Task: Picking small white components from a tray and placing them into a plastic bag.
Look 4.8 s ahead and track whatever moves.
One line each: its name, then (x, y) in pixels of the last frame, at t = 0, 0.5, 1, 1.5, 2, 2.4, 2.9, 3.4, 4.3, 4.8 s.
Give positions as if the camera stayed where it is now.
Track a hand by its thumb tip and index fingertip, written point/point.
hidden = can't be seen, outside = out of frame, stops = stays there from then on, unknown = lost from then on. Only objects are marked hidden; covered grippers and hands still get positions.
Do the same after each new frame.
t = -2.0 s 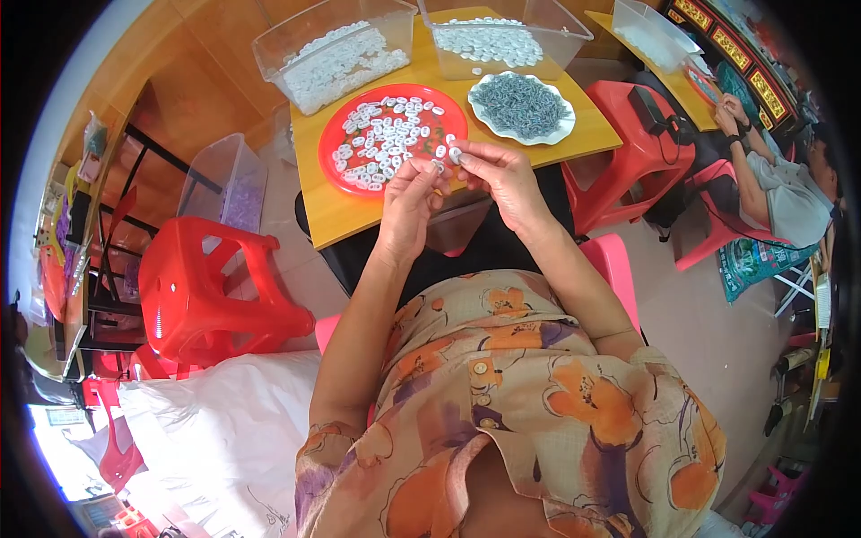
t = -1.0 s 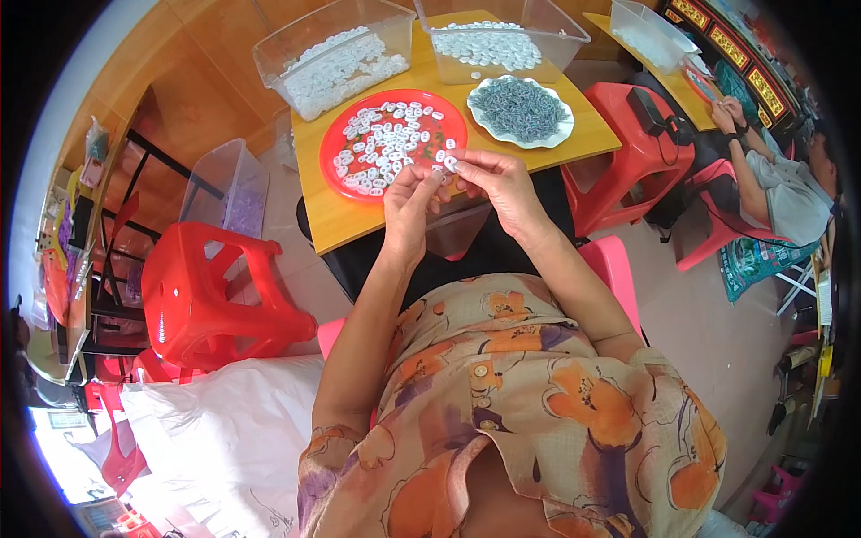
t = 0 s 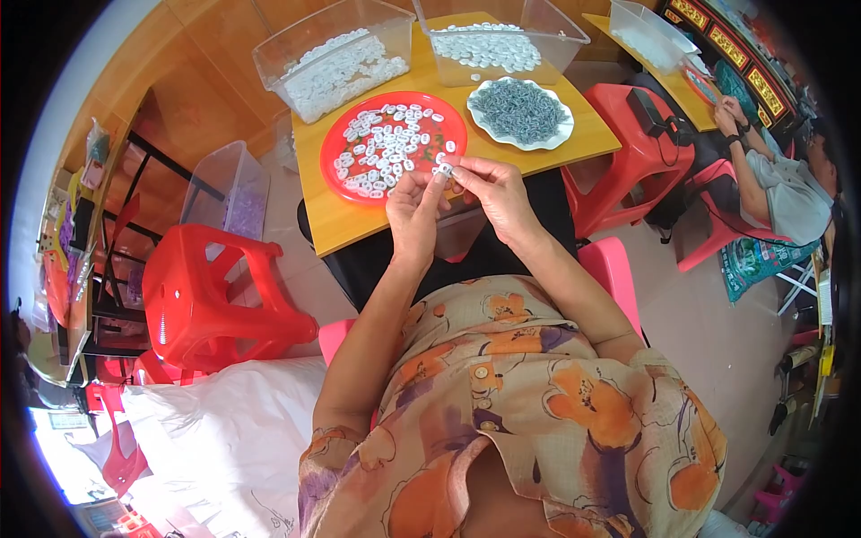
left hand: (440, 188)/(438, 192) (438, 189)/(438, 191) (439, 192)/(433, 196) (444, 203)/(448, 180) (444, 198)/(446, 181) (437, 193)/(443, 178) (439, 195)/(445, 177) stops
right hand: (455, 183)/(445, 172) (452, 186)/(443, 175) (453, 186)/(444, 179) (451, 189)/(461, 176) (452, 188)/(463, 185) (451, 180)/(440, 196) (450, 184)/(436, 199) (448, 186)/(434, 197) (445, 190)/(432, 199) (441, 194)/(429, 199)

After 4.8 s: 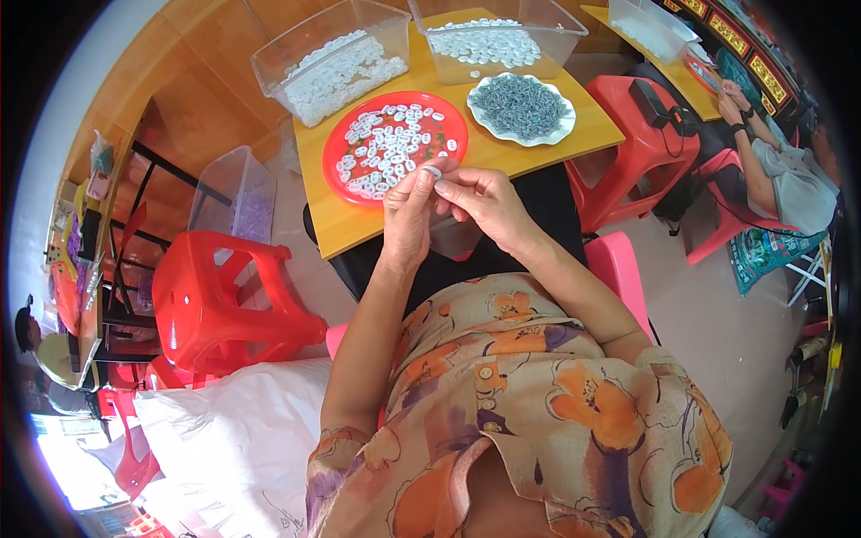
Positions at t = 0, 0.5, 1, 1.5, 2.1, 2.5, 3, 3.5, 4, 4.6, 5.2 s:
white oval plastic cap: (432, 172) (438, 172) (440, 171) (452, 178) (480, 173) (489, 167) (489, 171) (487, 171) (485, 174) (488, 177) hidden
white oval plastic base: (432, 174) (438, 174) (440, 172) (452, 180) (479, 174) (489, 168) (489, 172) (487, 172) (485, 176) (489, 178) hidden
left hand: (425, 180)/(448, 173) (424, 182)/(447, 169) (435, 184)/(445, 177) (445, 192)/(448, 185) (475, 184)/(474, 184) (483, 182)/(482, 180) (482, 181)/(476, 184) (482, 179)/(472, 184) (485, 184)/(475, 183) (498, 193)/(495, 174) (493, 189)/(475, 185)
right hand: (440, 194)/(428, 200) (447, 182)/(438, 196) (451, 182)/(443, 194) (459, 164)/(452, 159) (486, 179)/(480, 173) (496, 178)/(492, 172) (494, 187)/(499, 184) (499, 188)/(498, 186) (495, 182)/(494, 177) (503, 178)/(498, 183) (505, 171)/(494, 180)

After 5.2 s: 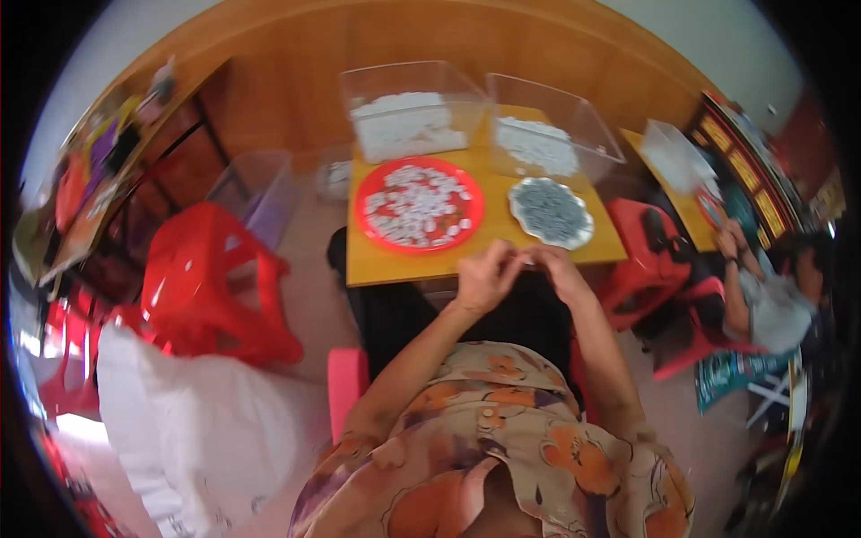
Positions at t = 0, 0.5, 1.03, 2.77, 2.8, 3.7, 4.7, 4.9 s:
left hand: (524, 270)/(511, 263) (566, 288)/(558, 279) (359, 517)/(614, 336) outside/(522, 535) outside (477, 506)/(508, 478) (435, 233)/(442, 223) (433, 232)/(437, 223)
right hand: (532, 260)/(520, 264) (500, 261)/(490, 259) (479, 312)/(473, 314) (473, 319)/(468, 321) (474, 318)/(469, 320) (478, 311)/(472, 312) stops

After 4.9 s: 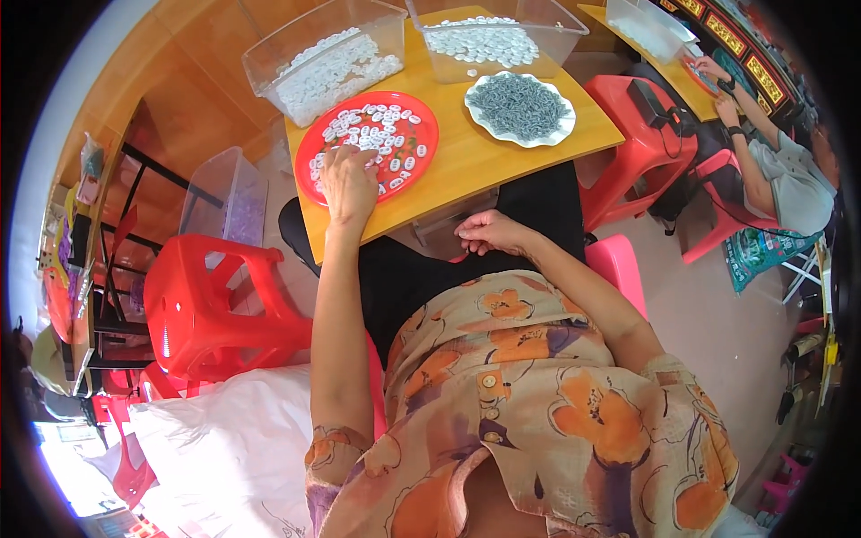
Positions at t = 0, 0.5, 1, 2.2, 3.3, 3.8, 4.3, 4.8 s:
left hand: (372, 177)/(373, 166) (376, 173)/(370, 170) (399, 168)/(395, 166) (432, 194)/(438, 189) (449, 197)/(452, 192) (443, 196)/(434, 192) (446, 194)/(443, 195) (442, 194)/(446, 192)
right hand: (460, 244)/(457, 247) (459, 245)/(456, 248) (460, 231)/(458, 237) (512, 142)/(512, 147) (504, 133)/(500, 136) (452, 185)/(449, 185) (459, 191)/(454, 191) (461, 186)/(458, 190)

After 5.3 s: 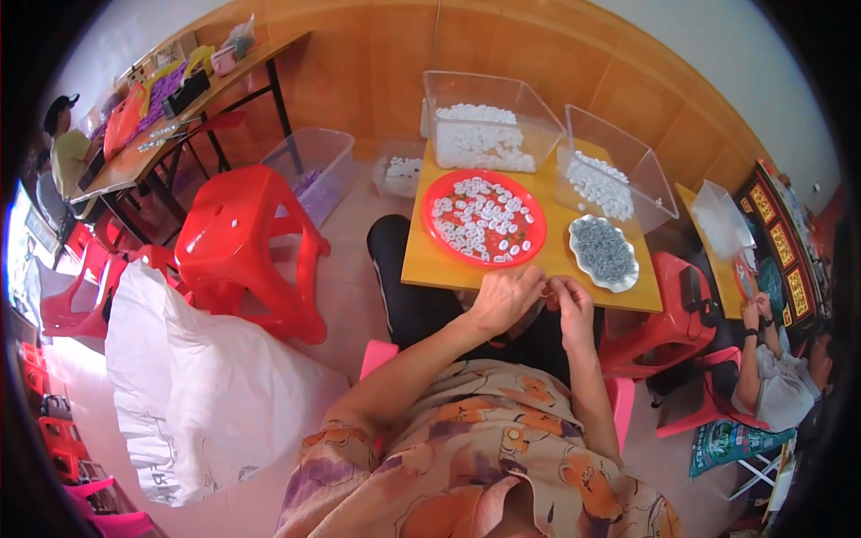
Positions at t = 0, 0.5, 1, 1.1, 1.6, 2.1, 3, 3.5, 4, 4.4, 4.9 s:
left hand: (541, 295)/(537, 289) (549, 303)/(545, 295) (548, 302)/(545, 296) (548, 301)/(545, 296) (549, 306)/(547, 301) (549, 311)/(547, 306) (558, 306)/(556, 306) (560, 303)/(558, 306) (554, 304)/(553, 305) (543, 296)/(541, 307) (547, 297)/(546, 302)
right hand: (554, 291)/(548, 294) (557, 294)/(550, 299) (554, 300)/(547, 300) (554, 301)/(548, 300) (557, 306)/(551, 302) (558, 311)/(553, 309) (565, 307)/(559, 308) (572, 305)/(568, 307) (563, 307)/(558, 307) (562, 304)/(561, 301) (576, 295)/(567, 301)

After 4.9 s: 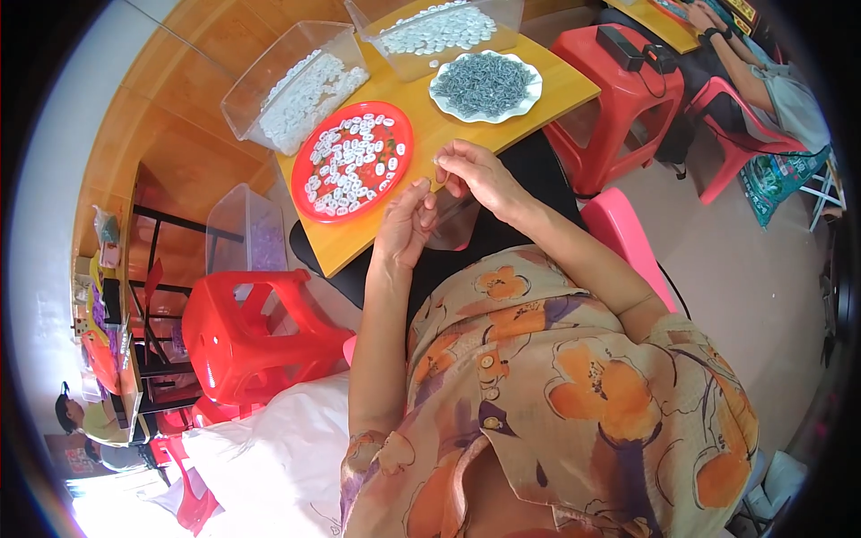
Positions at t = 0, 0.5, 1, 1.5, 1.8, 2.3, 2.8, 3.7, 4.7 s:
white oval plastic base: hidden hidden hidden (418, 181) (420, 179) (421, 180) (424, 182) (419, 181) (371, 179)
left hand: (420, 192)/(426, 194) (424, 192)/(427, 196) (417, 189)/(421, 191) (417, 188)/(422, 177) (419, 188)/(420, 180) (419, 188)/(421, 184) (423, 191)/(422, 186) (419, 189)/(417, 185) (370, 191)/(368, 189)
right hand: (441, 167)/(440, 179) (482, 97)/(488, 105) (433, 187)/(430, 181) (436, 181)/(435, 180) (437, 183)/(436, 183) (435, 182)/(433, 186) (437, 189)/(438, 187) (435, 183)/(435, 187) (411, 161)/(413, 157)

